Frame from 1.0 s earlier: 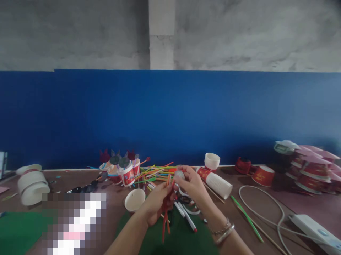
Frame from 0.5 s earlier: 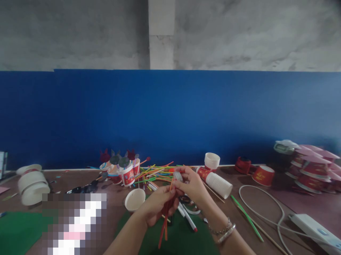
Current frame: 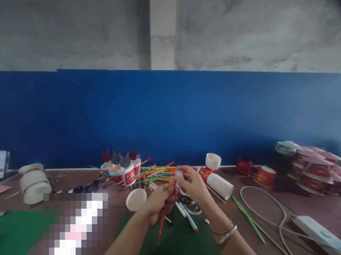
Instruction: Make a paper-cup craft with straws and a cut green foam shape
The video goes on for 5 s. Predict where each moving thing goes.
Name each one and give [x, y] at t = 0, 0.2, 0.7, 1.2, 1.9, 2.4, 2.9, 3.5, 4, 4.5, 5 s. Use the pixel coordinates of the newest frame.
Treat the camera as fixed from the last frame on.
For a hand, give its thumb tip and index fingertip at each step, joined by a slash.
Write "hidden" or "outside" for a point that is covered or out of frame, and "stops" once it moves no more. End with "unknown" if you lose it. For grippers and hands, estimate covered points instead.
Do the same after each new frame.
bundle of red and orange straws: [166, 208] [162, 199] [169, 187] [170, 187] [173, 187] [172, 194] [173, 183] [171, 182] [171, 183] [179, 202] [177, 198]
small roll of clear tape: [179, 176] [180, 178] [180, 185] [180, 186] [180, 184] [181, 205] [175, 192] [178, 194] [177, 193] [178, 186] [175, 186]
left hand: [177, 184]/[176, 192] [173, 179]/[172, 188] [173, 185]/[174, 188] [171, 186]/[174, 191] [176, 189]/[176, 198] [177, 195]/[171, 205] [174, 182]/[173, 194] [168, 179]/[167, 190] [171, 181]/[167, 189] [184, 201]/[172, 203] [181, 196]/[178, 195]
right hand: [176, 176]/[177, 170] [180, 172]/[177, 176] [172, 182]/[174, 187] [171, 182]/[174, 188] [173, 185]/[172, 179] [173, 189]/[177, 193] [180, 180]/[172, 176] [177, 197]/[173, 198] [177, 192]/[175, 195] [179, 184]/[171, 175] [180, 184]/[168, 176]

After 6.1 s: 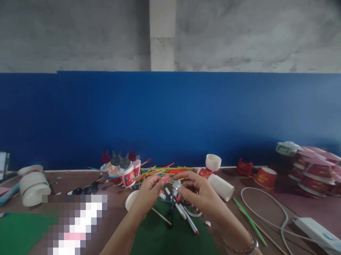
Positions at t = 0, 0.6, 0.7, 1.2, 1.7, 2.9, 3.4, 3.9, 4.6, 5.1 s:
bundle of red and orange straws: [164, 181] [154, 197] [154, 197] [160, 185] [174, 193] [162, 185] [152, 202] [158, 184] stops
small roll of clear tape: [177, 189] [176, 189] [176, 189] [177, 188] [174, 188] [172, 181] [173, 185] [164, 194] [161, 193] [159, 193]
black-handled scissors: [172, 213] [172, 213] [172, 213] [172, 213] [172, 213] [172, 213] [172, 213] [172, 213] [176, 200] [177, 198]
left hand: [165, 179]/[165, 187] [166, 178]/[166, 184] [167, 178]/[166, 185] [165, 175]/[163, 182] [179, 190]/[173, 198] [172, 183]/[167, 193] [166, 181]/[167, 185] [164, 181]/[163, 190] [158, 186]/[162, 184] [154, 183]/[162, 184]
right hand: [176, 189]/[173, 180] [179, 195]/[173, 183] [179, 194]/[173, 183] [180, 199]/[172, 181] [175, 190]/[167, 181] [173, 183]/[171, 172] [171, 190]/[169, 180] [178, 202]/[175, 194] [189, 209]/[180, 200] unknown

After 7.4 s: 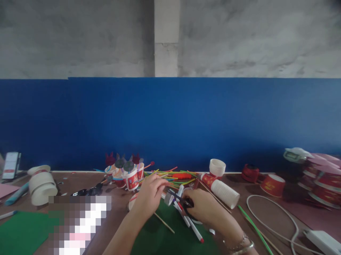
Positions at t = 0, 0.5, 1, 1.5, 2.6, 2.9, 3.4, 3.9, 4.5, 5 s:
bundle of red and orange straws: [164, 186] [158, 207] [170, 208] [171, 206] [174, 208] [179, 207] [178, 208] [173, 192] [177, 188] [179, 193]
small roll of clear tape: [170, 198] [165, 209] stops
black-handled scissors: [182, 200] [176, 221] [175, 211] [174, 224] stops
left hand: [165, 185]/[171, 186] [170, 182]/[168, 177] [168, 181]/[165, 179] [169, 182]/[167, 179] [177, 192]/[178, 181] [176, 198]/[180, 181] [177, 194]/[183, 190] [172, 189]/[175, 183] [170, 182]/[175, 182] [176, 186]/[179, 190]
right hand: [187, 210]/[185, 205] [178, 226]/[174, 209] [181, 215]/[178, 210] [178, 189]/[172, 189] [175, 183]/[176, 189] [179, 178]/[182, 186] [181, 177]/[177, 185] [178, 187]/[176, 187] [178, 181]/[174, 183] [175, 187]/[174, 190]

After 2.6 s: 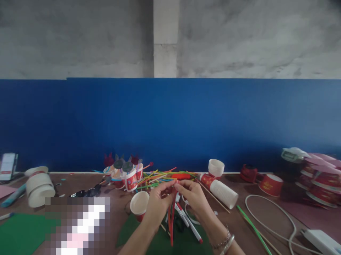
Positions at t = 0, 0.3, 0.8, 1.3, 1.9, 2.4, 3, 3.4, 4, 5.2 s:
bundle of red and orange straws: [173, 209] [178, 207] [177, 209] [172, 192] [175, 189] [177, 194] [179, 197] [178, 193] [185, 189] [173, 211]
red and white paper cup: [140, 206] [140, 206] [140, 206] [140, 206] [140, 206] [140, 206] [140, 206] [140, 206] [141, 207] [159, 210]
left hand: [176, 192]/[176, 182] [174, 199]/[179, 182] [176, 195]/[182, 190] [170, 190]/[174, 183] [169, 182]/[174, 183] [175, 186]/[178, 190] [179, 194]/[185, 199] [182, 190]/[186, 194] [152, 204]/[138, 179] [170, 215]/[158, 195]
right hand: [174, 183]/[175, 189] [178, 179]/[180, 187] [179, 177]/[176, 185] [177, 187]/[174, 187] [176, 181]/[173, 184] [174, 188]/[173, 191] [175, 188]/[173, 192] [176, 185]/[176, 180] [182, 178]/[183, 179] [165, 205]/[160, 207]

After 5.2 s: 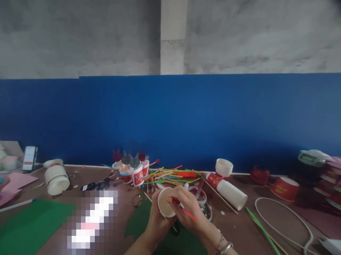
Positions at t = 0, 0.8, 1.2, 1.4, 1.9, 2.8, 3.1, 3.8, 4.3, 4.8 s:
bundle of red and orange straws: [180, 207] [176, 214] [179, 205] [177, 207] [180, 214] [183, 220] [179, 214] [191, 223] [177, 196] [175, 188]
red and white paper cup: [167, 204] [168, 204] [169, 202] [168, 199] [175, 208] [173, 206] [172, 204] [187, 237] [176, 210] [175, 204]
left hand: [177, 211]/[164, 191] [178, 214]/[167, 194] [179, 213]/[168, 194] [177, 211]/[170, 193] [182, 222]/[174, 195] [179, 216]/[174, 195] [178, 215]/[171, 192] outside/[189, 219] [174, 218]/[174, 196] [174, 211]/[170, 194]
right hand: [172, 200]/[167, 202] [168, 206]/[163, 210] [166, 202]/[165, 207] [167, 202]/[163, 203] [191, 182]/[174, 184] [170, 203]/[172, 211] [177, 186]/[176, 198] [180, 206]/[180, 210] [181, 189]/[182, 186] [177, 193]/[180, 198]

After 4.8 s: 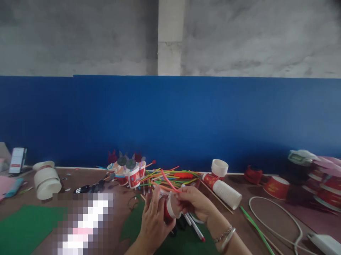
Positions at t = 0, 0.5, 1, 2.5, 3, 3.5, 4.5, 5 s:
bundle of red and orange straws: [172, 189] [178, 197] [190, 201] [179, 203] [170, 210] [168, 210] [169, 213] [173, 198]
red and white paper cup: [172, 206] [176, 214] [178, 215] [171, 211] [171, 213] [170, 213] [167, 216] [168, 207]
left hand: [171, 213]/[167, 196] [176, 219]/[173, 197] [177, 222]/[174, 201] [176, 223]/[171, 197] [177, 226]/[175, 202] [179, 225]/[175, 200] [181, 227]/[178, 211] [177, 219]/[170, 196]
right hand: [174, 195]/[177, 200] [178, 191]/[177, 186] [181, 195]/[178, 189] [185, 204]/[179, 206] [177, 210]/[168, 214] [175, 210]/[167, 213] [165, 215]/[155, 210] [168, 193]/[169, 204]

